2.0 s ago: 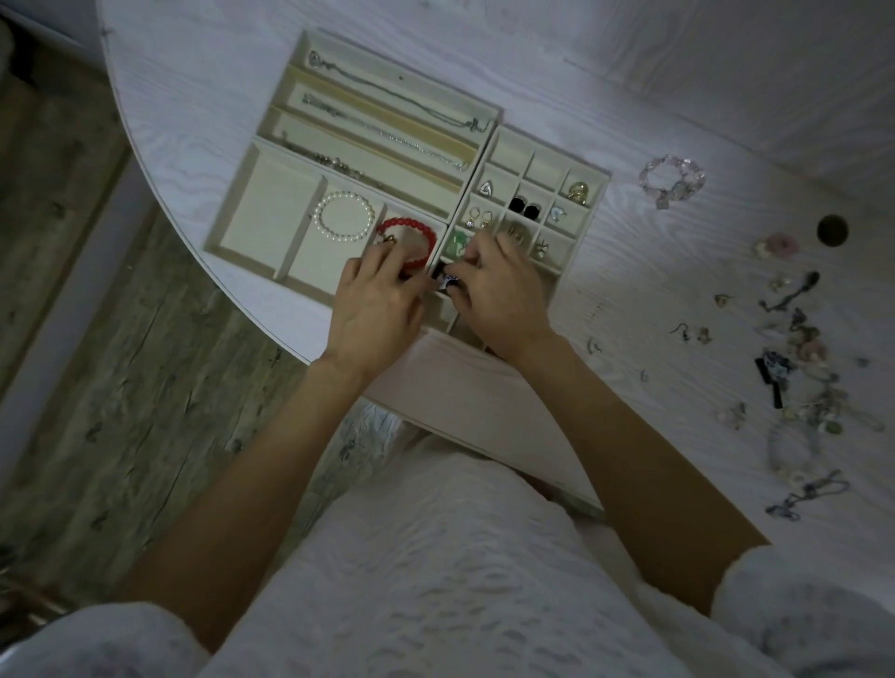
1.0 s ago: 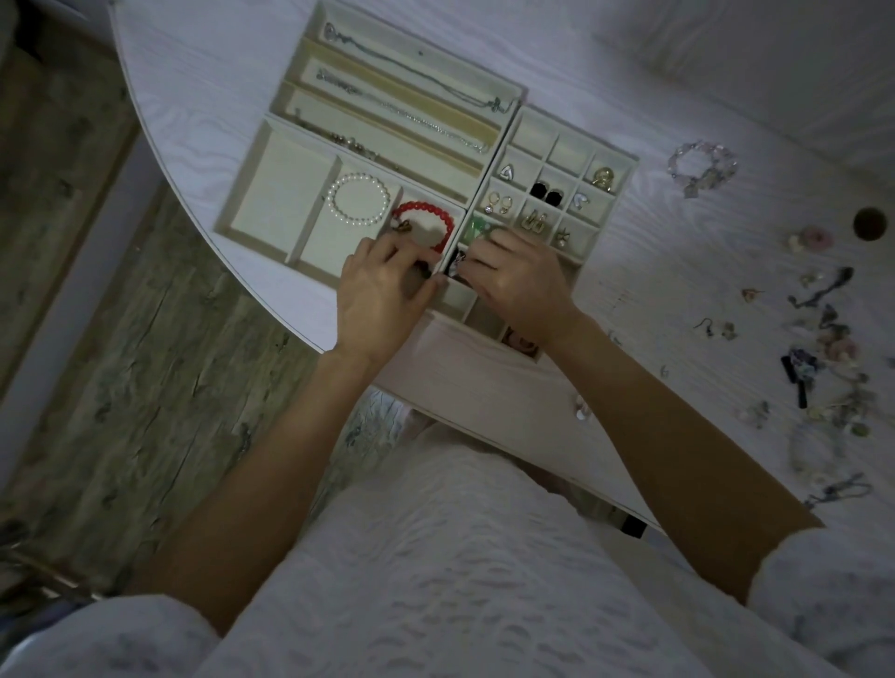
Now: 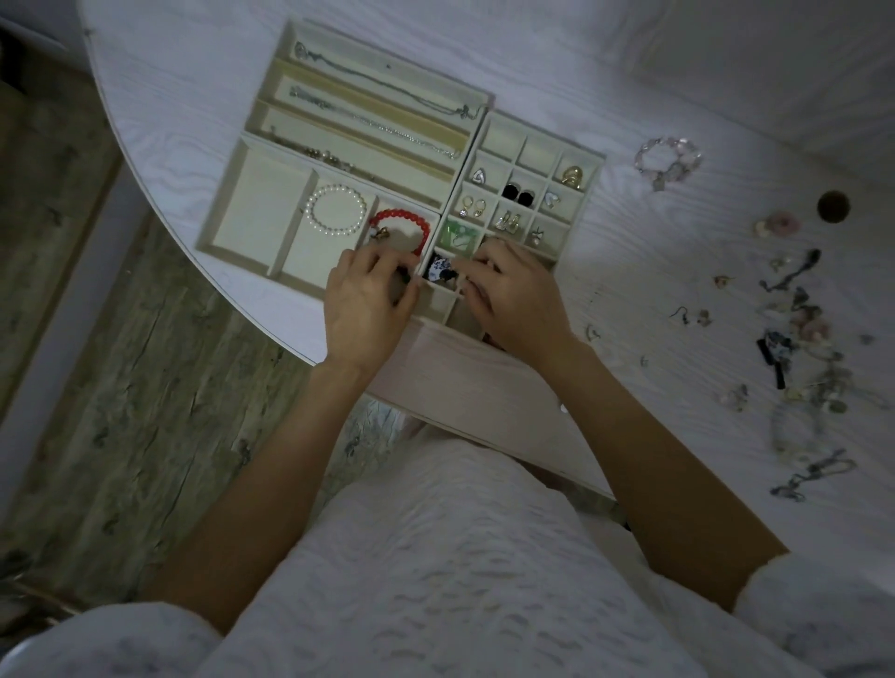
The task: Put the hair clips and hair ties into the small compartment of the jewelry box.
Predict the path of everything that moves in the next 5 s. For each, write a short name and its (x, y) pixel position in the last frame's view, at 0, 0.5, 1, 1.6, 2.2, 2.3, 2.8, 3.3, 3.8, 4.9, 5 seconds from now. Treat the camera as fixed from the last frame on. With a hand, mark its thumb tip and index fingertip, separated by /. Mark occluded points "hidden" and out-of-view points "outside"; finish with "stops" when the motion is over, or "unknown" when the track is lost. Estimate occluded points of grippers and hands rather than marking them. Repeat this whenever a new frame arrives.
blue-and-white earring with black ribbon: (775, 352) (775, 352) (736, 353) (692, 353) stops
small silver dangling earring: hidden hidden hidden hidden (726, 329) (726, 329) (765, 329) (719, 349) (528, 325) (536, 270) (534, 266)
left hand: (414, 281)/(408, 266) (524, 335)/(526, 296) (518, 323)/(527, 292) (515, 326)/(526, 294) (512, 326)/(525, 295) (513, 327)/(526, 295) (514, 324)/(525, 296) (728, 373)/(733, 332) (510, 327)/(504, 325) (506, 291)/(531, 262) (508, 288)/(525, 265)
right hand: (469, 272)/(462, 263) (731, 371)/(739, 340) (758, 362)/(751, 345) (699, 368)/(692, 338) (773, 342)/(768, 325) (763, 337)/(759, 317) (775, 329)/(770, 329) (743, 343)/(740, 341) (545, 325)/(538, 314) (565, 274)/(542, 262) (566, 276)/(546, 262)

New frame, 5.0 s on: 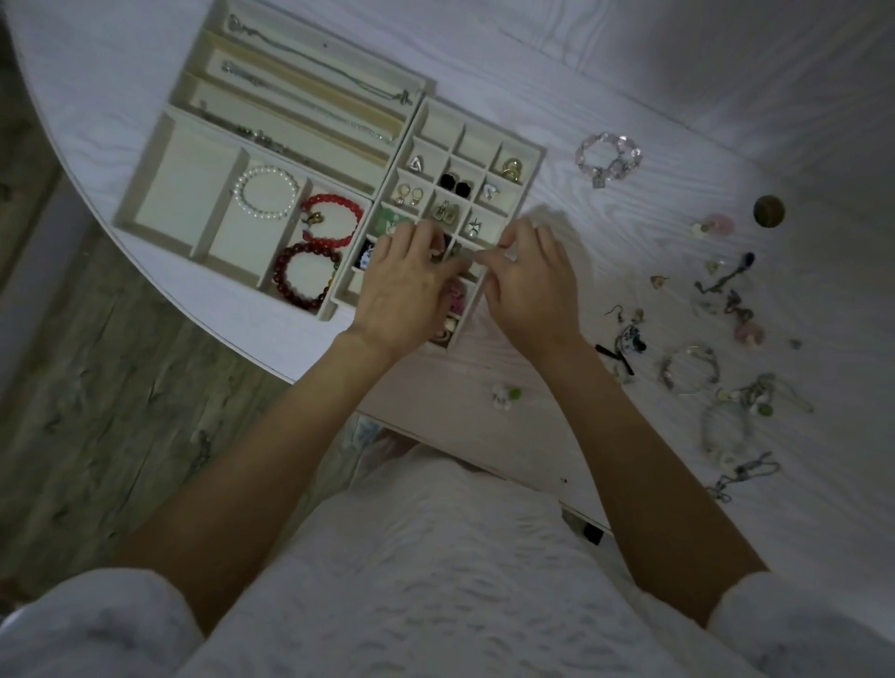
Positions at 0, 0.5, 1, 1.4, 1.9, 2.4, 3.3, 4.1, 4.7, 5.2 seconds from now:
small silver hook earring: (628, 315) (628, 315) (628, 315) (628, 315) (628, 315) (614, 280) (499, 286) (468, 252) (461, 261) (455, 259)
left hand: (442, 279)/(461, 257) (439, 273)/(454, 262) (430, 271)/(449, 254) (478, 299)/(480, 277) (458, 313)/(472, 277) (473, 302)/(475, 276) (491, 293)/(481, 279) (433, 258)/(455, 245) (439, 266)/(443, 237) (432, 270)/(440, 237)
right hand: (499, 269)/(482, 255) (501, 266)/(491, 269) (503, 271)/(493, 269) (661, 312)/(661, 305) (654, 337)/(648, 333) (614, 286)/(612, 285) (506, 272)/(497, 280) (483, 275)/(477, 258) (475, 265)/(484, 268) (476, 266)/(474, 275)

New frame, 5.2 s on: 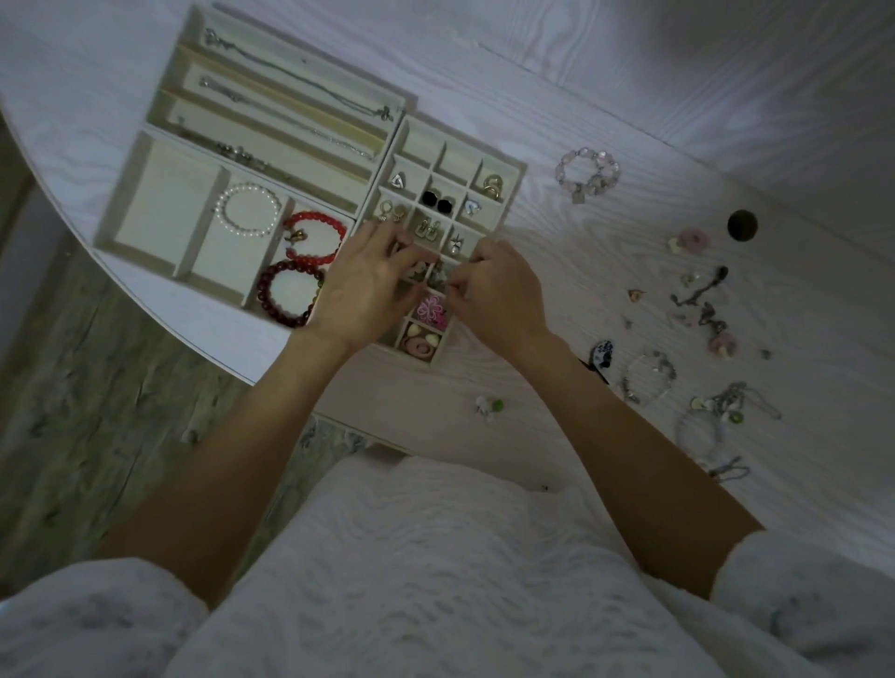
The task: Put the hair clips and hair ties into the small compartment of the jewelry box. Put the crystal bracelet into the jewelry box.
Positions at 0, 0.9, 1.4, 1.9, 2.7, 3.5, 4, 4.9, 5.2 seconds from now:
silver crystal bracelet: (647, 376) (647, 376) (647, 376) (644, 375) (405, 368) (204, 262) (230, 262) stops
left hand: (415, 287)/(423, 254) (425, 278)/(442, 265) (419, 300)/(433, 282) (443, 344)/(442, 306) (377, 369)/(377, 342) (144, 281)/(166, 253) (187, 291)/(205, 272) (395, 334)/(420, 314) (593, 389)/(606, 369)
right hand: (458, 283)/(456, 291) (459, 291)/(458, 296) (486, 308)/(472, 296) (624, 391)/(644, 384) (413, 358)/(407, 341) (257, 241)/(246, 231) (260, 294)/(263, 290) (499, 367)/(488, 356) (710, 456)/(710, 437)

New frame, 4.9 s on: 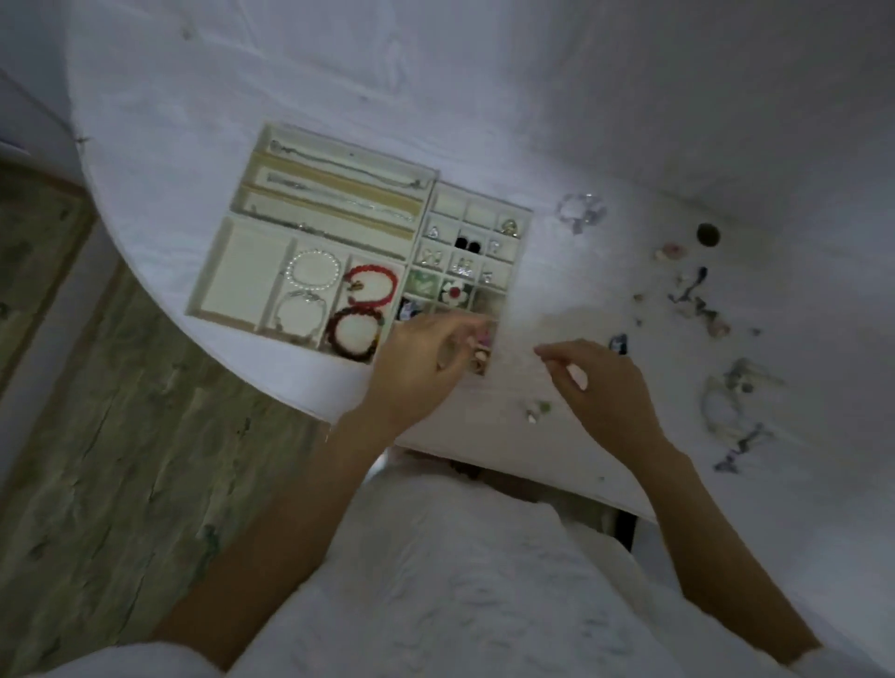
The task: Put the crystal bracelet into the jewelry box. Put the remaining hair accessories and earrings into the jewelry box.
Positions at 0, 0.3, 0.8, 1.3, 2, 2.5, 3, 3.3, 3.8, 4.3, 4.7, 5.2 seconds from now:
pale green bead bracelet: (722, 410) (722, 410) (722, 410) (705, 382) (434, 337) (234, 253) (241, 247) (250, 253) stops
pink disc earring with cream heart: (668, 253) (668, 253) (668, 253) (668, 253) (668, 253) (668, 253) (668, 253) (668, 253) (668, 253) (668, 253) (660, 253) (595, 269)
left hand: (468, 336)/(480, 323) (623, 375)/(630, 357) (699, 378)/(684, 374) (707, 375)/(702, 369) (423, 362)/(428, 326) (199, 273)/(195, 241) (215, 282)/(222, 272) (216, 281)/(216, 274) (233, 282)/(234, 265) (480, 333)/(472, 287) (478, 313)/(492, 288) (510, 313)/(512, 289)
right hand: (549, 358)/(537, 352) (734, 421)/(728, 406) (754, 408)/(751, 384) (708, 385)/(706, 387) (449, 338)/(455, 323) (252, 260)/(251, 242) (254, 292)/(259, 274) (250, 285)/(277, 278) (264, 268)/(267, 253) (566, 360)/(559, 349) (679, 276)/(672, 253) (607, 271)/(602, 280)

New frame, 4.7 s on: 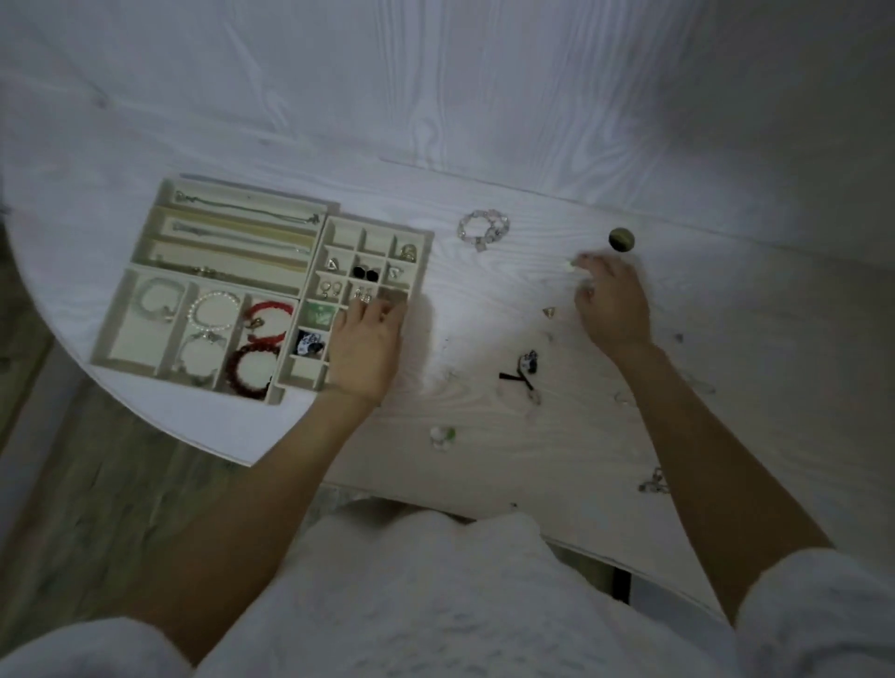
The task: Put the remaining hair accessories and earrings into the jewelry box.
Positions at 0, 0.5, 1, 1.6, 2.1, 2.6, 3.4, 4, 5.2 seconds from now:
pink disc earring with cream heart: (576, 263) (511, 285) (384, 377) (342, 351) (344, 356) (345, 351) (344, 351) hidden (357, 352)
pink disc earring with cream heart: (638, 336) (638, 336) (638, 336) (638, 336) (638, 336) (638, 336) (638, 336) (638, 336) (614, 347)
left hand: (382, 341)/(393, 314) (406, 339)/(408, 314) (373, 382)/(376, 378) (327, 350)/(329, 337) (310, 363)/(325, 349) (312, 368)/(331, 349) (323, 354)/(327, 353) (331, 348)/(336, 346) (590, 359)/(610, 342)
right hand: (588, 286)/(581, 263) (513, 288)/(512, 296) (383, 379)/(381, 371) (336, 354)/(334, 346) (355, 351)/(360, 351) (355, 346)/(364, 349) (362, 345)/(361, 337) (385, 349)/(387, 338) (603, 356)/(630, 357)

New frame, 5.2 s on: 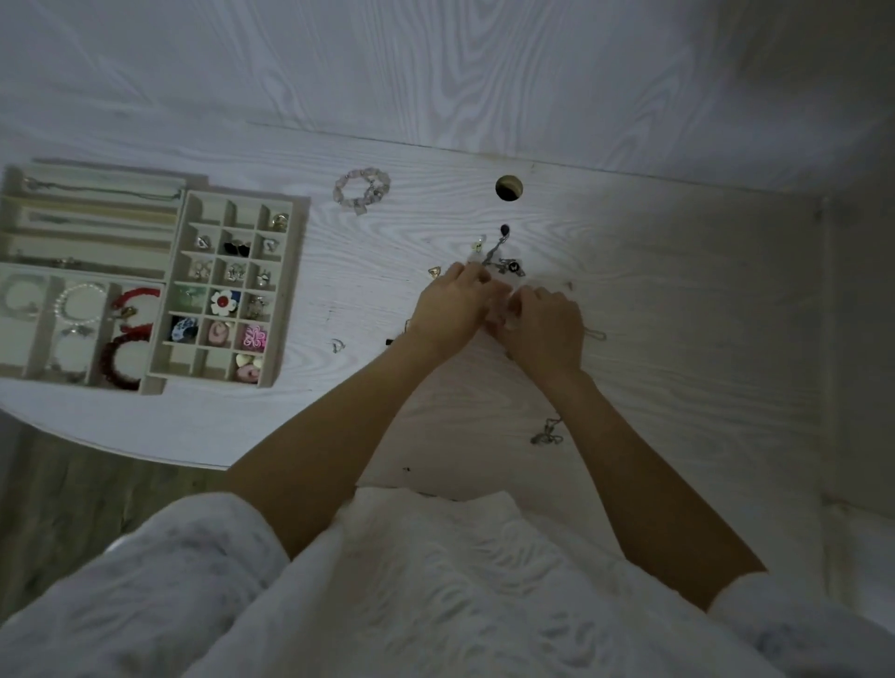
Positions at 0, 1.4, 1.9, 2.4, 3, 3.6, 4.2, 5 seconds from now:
blue-and-white earring with black ribbon: (392, 341) (392, 341) (392, 341) (392, 341) (392, 341) (392, 341) (351, 331) (278, 314)
pink disc earring with cream heart: (503, 303) (215, 331) (210, 337) stops
left hand: (479, 318)/(496, 298) (199, 344)/(205, 332) (188, 326)/(187, 317) (192, 331)/(199, 329) (189, 336)/(207, 326) (188, 342)/(209, 328) (236, 366)/(231, 348) (240, 375)/(241, 359)
right hand: (490, 314)/(519, 312) (222, 335)/(221, 327) (228, 342)/(225, 333) (235, 334)/(235, 330) (231, 328)/(241, 327) (228, 328)/(240, 329) (332, 337)/(336, 328) (311, 306)/(305, 308)

